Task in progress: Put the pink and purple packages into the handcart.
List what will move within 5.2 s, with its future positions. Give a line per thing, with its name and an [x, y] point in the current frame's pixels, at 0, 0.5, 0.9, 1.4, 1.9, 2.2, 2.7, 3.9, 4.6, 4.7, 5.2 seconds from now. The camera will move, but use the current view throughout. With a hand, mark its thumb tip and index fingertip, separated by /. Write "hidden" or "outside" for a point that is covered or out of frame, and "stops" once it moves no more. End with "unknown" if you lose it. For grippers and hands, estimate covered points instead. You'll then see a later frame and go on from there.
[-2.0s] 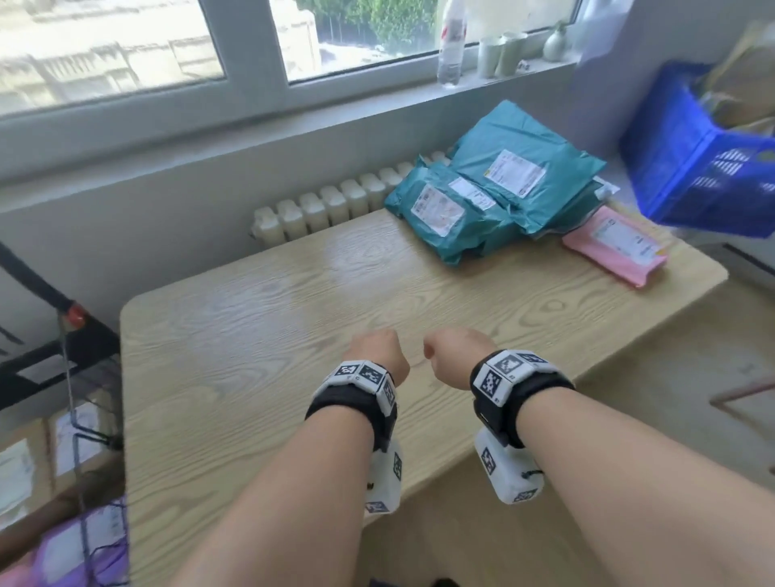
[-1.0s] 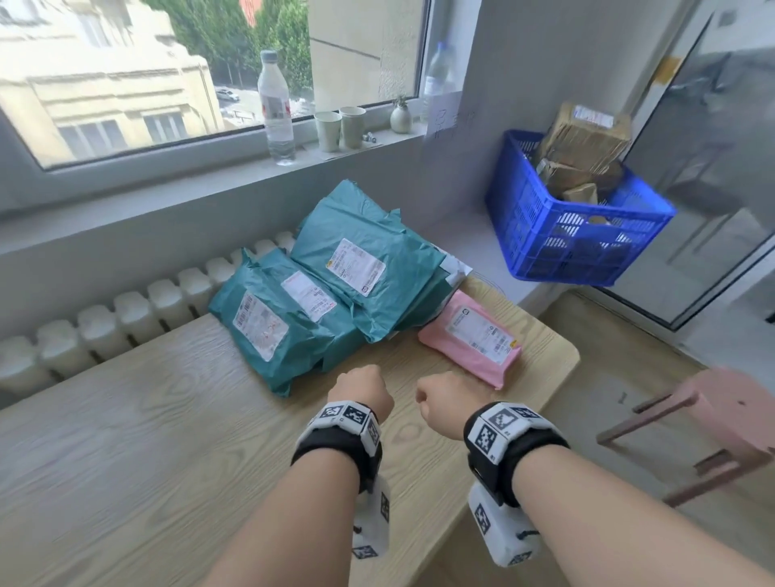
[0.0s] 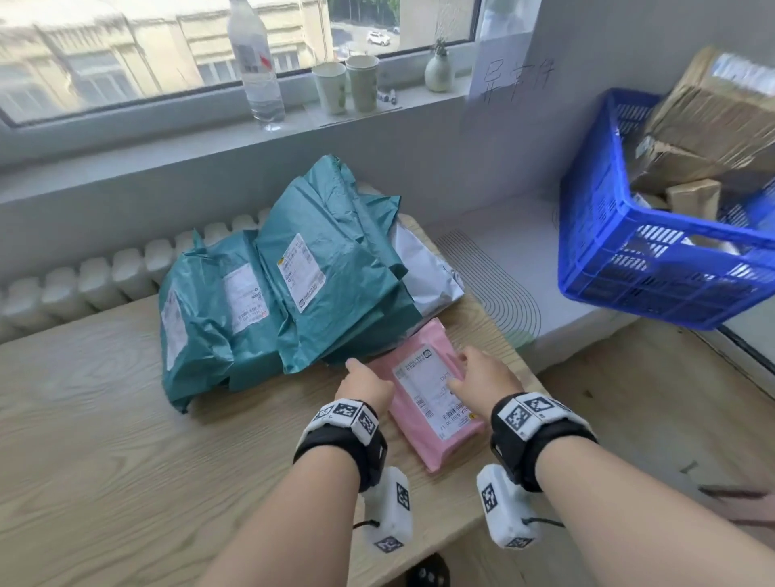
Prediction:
pink mailer package: [425, 392] [421, 400] [407, 408] [360, 441] [197, 544] outside outside outside outside outside outside
left hand: [380, 385]/[356, 370] [388, 390]/[354, 383] [387, 404]/[352, 391] [334, 440]/[298, 407] [145, 580]/[144, 562] outside outside outside outside outside outside
right hand: [450, 380]/[458, 360] [429, 400]/[440, 384] [414, 413]/[423, 404] [379, 439]/[371, 431] [198, 515]/[183, 517] outside/[85, 544] outside outside outside outside outside

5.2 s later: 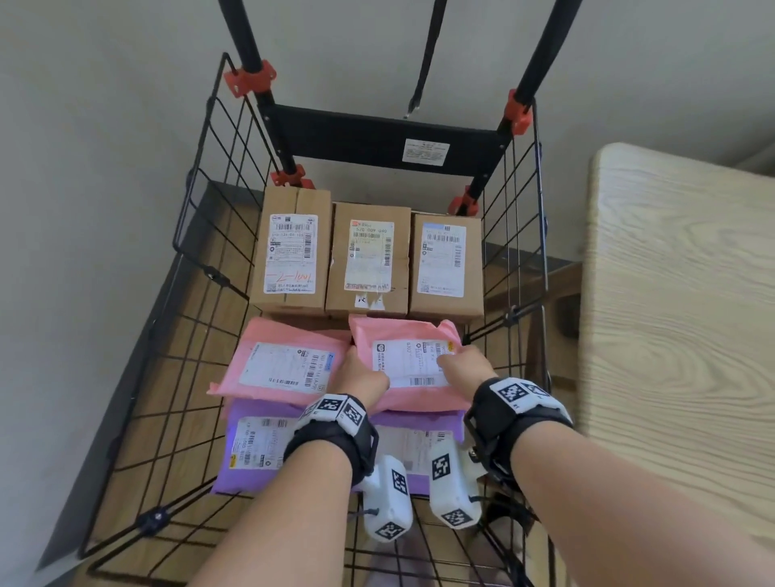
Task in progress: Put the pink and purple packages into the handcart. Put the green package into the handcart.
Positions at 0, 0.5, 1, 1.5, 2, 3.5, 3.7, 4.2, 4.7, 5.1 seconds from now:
pink mailer package: [409, 363] [410, 366] [428, 382] stops
left hand: [381, 383]/[374, 358] [380, 361]/[365, 332] [492, 332]/[490, 306] outside outside outside outside outside outside outside
right hand: [442, 360]/[452, 359] [447, 348]/[446, 338] [583, 356]/[560, 353] outside outside outside outside outside outside outside

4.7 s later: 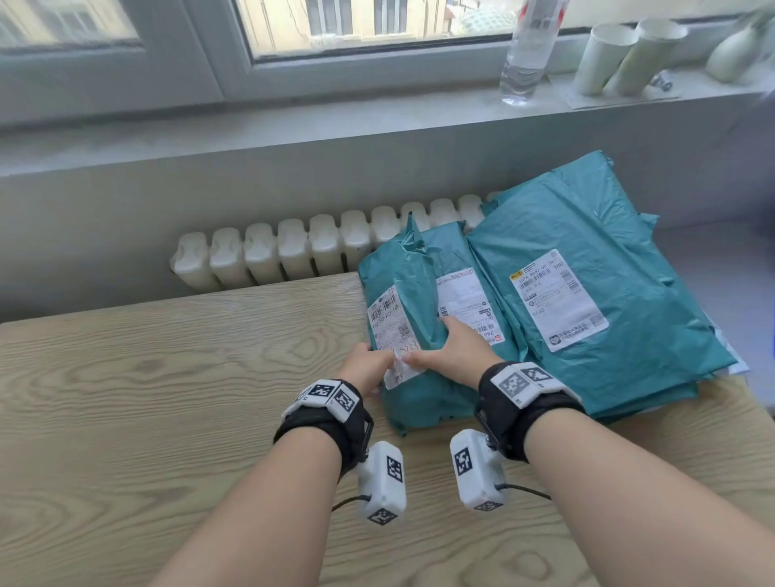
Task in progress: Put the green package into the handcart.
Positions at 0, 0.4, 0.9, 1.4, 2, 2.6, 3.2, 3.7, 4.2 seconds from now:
plump teal mailer package: [404, 329] [395, 336] [362, 358] [310, 355] [272, 394] [121, 553] outside outside outside
left hand: [392, 363]/[390, 355] [381, 383]/[379, 366] [351, 364]/[354, 365] [287, 340]/[286, 340] [268, 389]/[282, 377] [96, 535]/[125, 514] outside outside outside
right hand: [401, 358]/[427, 325] [423, 375]/[427, 351] [439, 397]/[427, 391] [414, 420]/[409, 411] [307, 427]/[364, 370] [196, 539]/[218, 490] outside outside outside

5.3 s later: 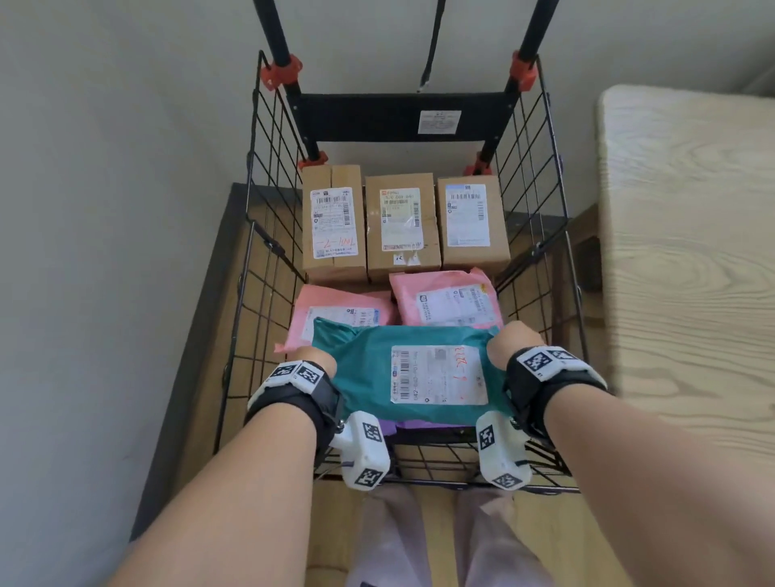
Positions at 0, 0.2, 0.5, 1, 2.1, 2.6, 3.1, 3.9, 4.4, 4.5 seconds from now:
plump teal mailer package: [412, 373] [413, 391] [427, 395] [418, 405] [385, 383] stops
left hand: [322, 368]/[305, 361] [339, 360]/[330, 358] [391, 370]/[393, 353] [384, 380]/[382, 367] [607, 325]/[601, 336] outside outside outside outside outside
right hand: [496, 341]/[500, 349] [467, 350]/[479, 342] [447, 353]/[447, 346] [436, 364]/[440, 363] [681, 363]/[690, 378] outside outside outside outside outside

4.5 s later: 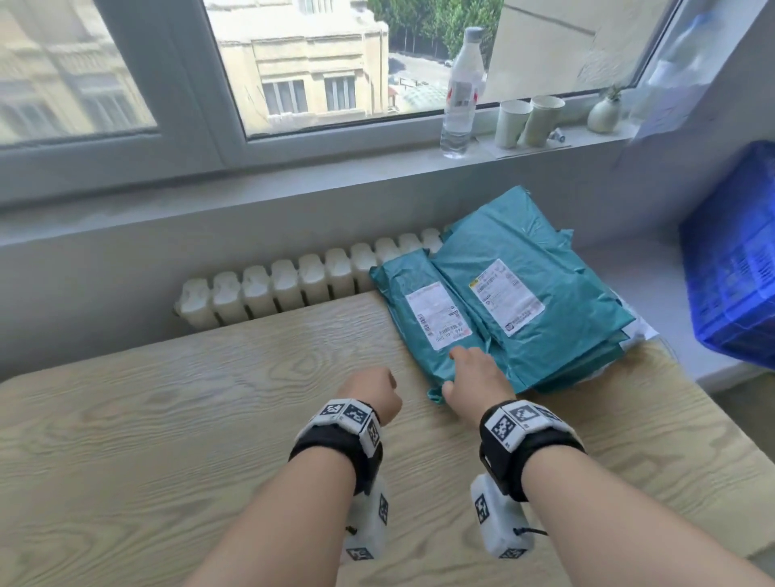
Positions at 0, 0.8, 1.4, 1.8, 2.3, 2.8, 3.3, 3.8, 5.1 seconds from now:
long teal mailer package: [434, 317] [418, 325] [395, 346] [386, 344] [323, 382] [195, 467] [37, 523] outside outside
left hand: [388, 390]/[392, 380] [411, 371]/[411, 372] [405, 369]/[365, 373] [371, 400]/[372, 374] [260, 480]/[276, 451] outside outside outside outside
right hand: [446, 377]/[451, 354] [447, 358]/[458, 341] [419, 389]/[422, 384] [398, 350]/[408, 348] [315, 392]/[326, 394] [143, 503]/[174, 499] outside outside outside

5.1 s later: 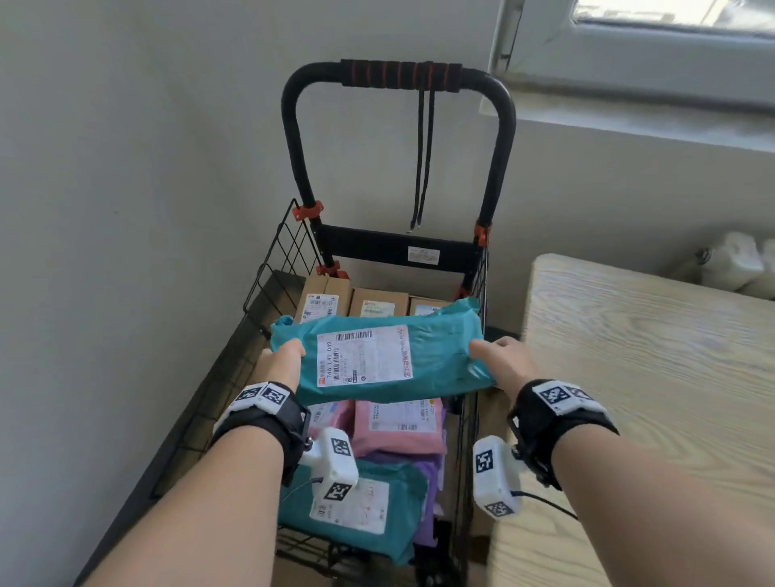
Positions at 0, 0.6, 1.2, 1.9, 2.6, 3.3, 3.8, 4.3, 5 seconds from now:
long teal mailer package: [381, 356] [375, 419] [375, 429] [379, 413] [343, 382] [343, 382] [343, 382] hidden hidden
left hand: [299, 351]/[291, 358] [317, 393]/[288, 388] [320, 397]/[285, 392] [346, 385]/[329, 374] [503, 411]/[498, 394] outside outside outside outside
right hand: [465, 347]/[476, 355] [412, 402]/[429, 410] [415, 415]/[444, 419] [414, 397]/[430, 390] [555, 431]/[565, 419] outside outside outside outside

